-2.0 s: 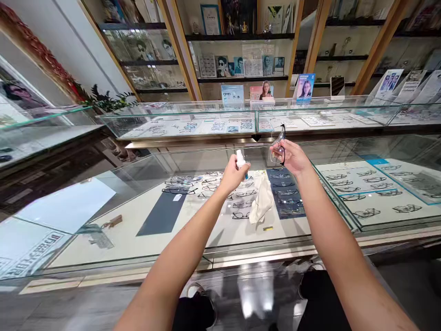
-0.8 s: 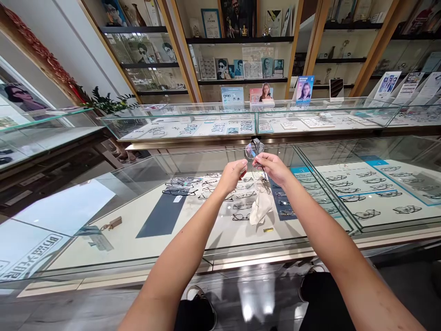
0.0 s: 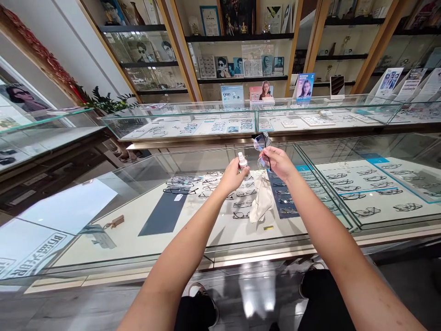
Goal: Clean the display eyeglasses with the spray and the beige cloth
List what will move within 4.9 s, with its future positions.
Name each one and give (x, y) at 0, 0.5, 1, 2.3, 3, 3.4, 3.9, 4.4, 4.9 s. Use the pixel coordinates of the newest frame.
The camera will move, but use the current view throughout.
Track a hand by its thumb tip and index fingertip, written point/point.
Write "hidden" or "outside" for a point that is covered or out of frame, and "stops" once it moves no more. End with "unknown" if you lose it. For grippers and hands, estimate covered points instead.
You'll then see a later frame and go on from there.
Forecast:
beige cleaning cloth: (262, 200) (262, 200) (260, 201) (258, 181) (256, 185) (257, 181) (251, 180) (249, 166) (236, 125)
black half-rim eyeglasses: (263, 149) (263, 149) (268, 148) (259, 152) (254, 152) (253, 150) (252, 152) (251, 139) (251, 98)
left hand: (247, 168)/(246, 164) (243, 175)/(241, 167) (263, 189)/(251, 194) (264, 175)/(251, 166) (261, 164)/(259, 163) (253, 159)/(256, 170) (260, 163)/(257, 159) (259, 156)/(260, 150) (245, 102)/(252, 124)
right hand: (263, 149)/(263, 154) (264, 149)/(263, 154) (269, 146)/(269, 150) (260, 153)/(260, 158) (255, 155)/(256, 160) (255, 156)/(255, 158) (253, 155)/(253, 159) (253, 140)/(254, 145) (248, 103)/(250, 108)

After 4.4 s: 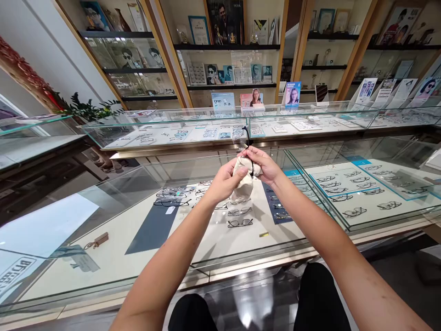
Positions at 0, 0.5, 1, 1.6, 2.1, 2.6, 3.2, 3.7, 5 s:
beige cleaning cloth: (243, 179) (231, 148) (220, 142) (218, 144) (221, 144) (218, 147) (224, 158) (229, 159) (268, 208)
black half-rim eyeglasses: (244, 150) (242, 115) (237, 131) (230, 134) (231, 132) (229, 132) (230, 141) (236, 135) (267, 156)
left hand: (252, 167)/(253, 160) (237, 120)/(244, 137) (218, 122)/(231, 139) (235, 133)/(232, 137) (223, 129)/(232, 129) (233, 133)/(225, 131) (217, 119)/(228, 141) (228, 128)/(234, 126) (239, 181)/(232, 178)
right hand: (245, 151)/(247, 155) (239, 120)/(242, 123) (240, 137)/(248, 145) (232, 148)/(230, 155) (233, 141)/(236, 146) (229, 142)/(229, 151) (231, 156)/(227, 161) (239, 143)/(239, 152) (270, 156)/(270, 159)

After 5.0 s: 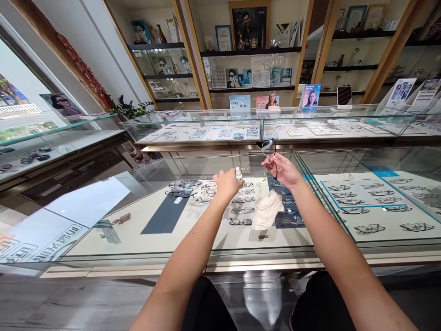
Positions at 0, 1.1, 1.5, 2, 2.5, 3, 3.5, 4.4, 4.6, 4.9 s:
black half-rim eyeglasses: (270, 158) (264, 159) (263, 160) (269, 137) (249, 112) (255, 109) (249, 107) (248, 112) stops
left hand: (243, 181)/(237, 177) (253, 174)/(252, 176) (252, 179)/(245, 170) (272, 153)/(263, 121) (244, 122)/(223, 99) (241, 123)/(223, 100) (236, 118)/(219, 95) (239, 121)/(222, 103) (240, 119)/(225, 106) (242, 121)/(225, 106)
right hand: (272, 158)/(273, 161) (266, 160)/(267, 163) (269, 162)/(270, 167) (276, 136)/(279, 147) (266, 130)/(276, 100) (272, 125)/(283, 97) (272, 123)/(282, 97) (269, 124)/(277, 104) (269, 125)/(275, 107) (269, 127)/(274, 111)

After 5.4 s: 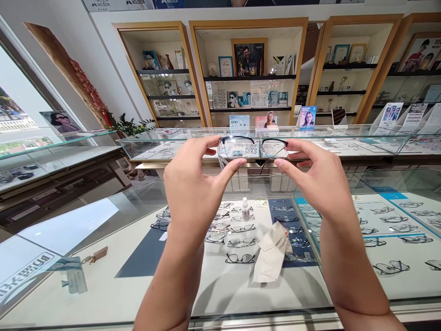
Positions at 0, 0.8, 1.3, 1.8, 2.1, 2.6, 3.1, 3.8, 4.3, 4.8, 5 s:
left hand: (246, 158)/(228, 138) (238, 158)/(222, 139) (235, 157)/(220, 139) (242, 153)/(223, 138) (246, 154)/(223, 136) (244, 154)/(226, 137) (244, 155)/(226, 136) (244, 157)/(225, 137) (242, 154)/(224, 138) (247, 151)/(221, 138) (249, 153)/(221, 136)

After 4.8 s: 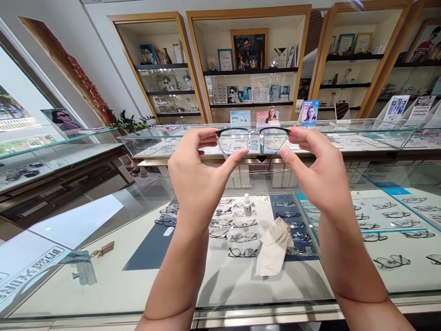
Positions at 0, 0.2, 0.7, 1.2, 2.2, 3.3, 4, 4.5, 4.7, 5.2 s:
black half-rim eyeglasses: (254, 140) (254, 141) (254, 139) (254, 132) (258, 133) (261, 135) (263, 137) (262, 137) (262, 138) (276, 143)
left hand: (248, 147)/(222, 133) (250, 148)/(222, 131) (248, 146)/(222, 129) (250, 145)/(220, 118) (246, 144)/(214, 118) (251, 152)/(222, 117) (254, 156)/(223, 121) (249, 151)/(221, 118) (247, 151)/(222, 119) (251, 145)/(254, 150)
right hand: (282, 151)/(283, 132) (280, 151)/(279, 134) (281, 151)/(282, 132) (284, 148)/(288, 126) (303, 129)/(293, 125) (303, 132)/(302, 128) (304, 130)/(301, 129) (304, 129)/(300, 135) (308, 131)/(302, 140) (268, 158)/(268, 155)

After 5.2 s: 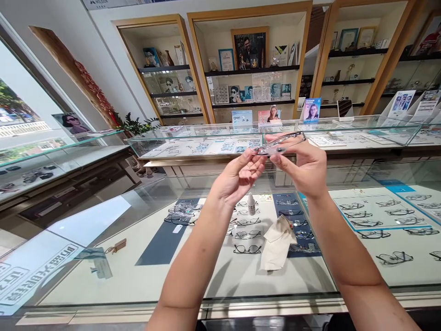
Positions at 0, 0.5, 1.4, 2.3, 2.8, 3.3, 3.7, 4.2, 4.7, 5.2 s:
black half-rim eyeglasses: (277, 145) (232, 164) (221, 200) (216, 203) (212, 205) stops
thin dark-framed eyeglasses with tag: (178, 220) (178, 220) (170, 222) (235, 193) (241, 199) (243, 199) (247, 202) (251, 206) (248, 201) (247, 200)
left hand: (253, 147)/(256, 151) (227, 174)/(236, 177) (185, 220)/(190, 220) (236, 190)/(233, 194) (242, 198)/(239, 200) (246, 200)/(243, 200) (249, 203)/(248, 202) (253, 206)/(252, 207) (250, 203)/(248, 203) (247, 200)/(246, 201)
right hand: (270, 160)/(270, 157) (244, 178)/(250, 179) (230, 195)/(229, 199) (250, 194)/(251, 200) (244, 202)/(253, 197) (243, 205)/(249, 205) (249, 199)/(254, 201) (260, 190)/(262, 195) (253, 197)/(254, 198) (270, 185)/(269, 187)

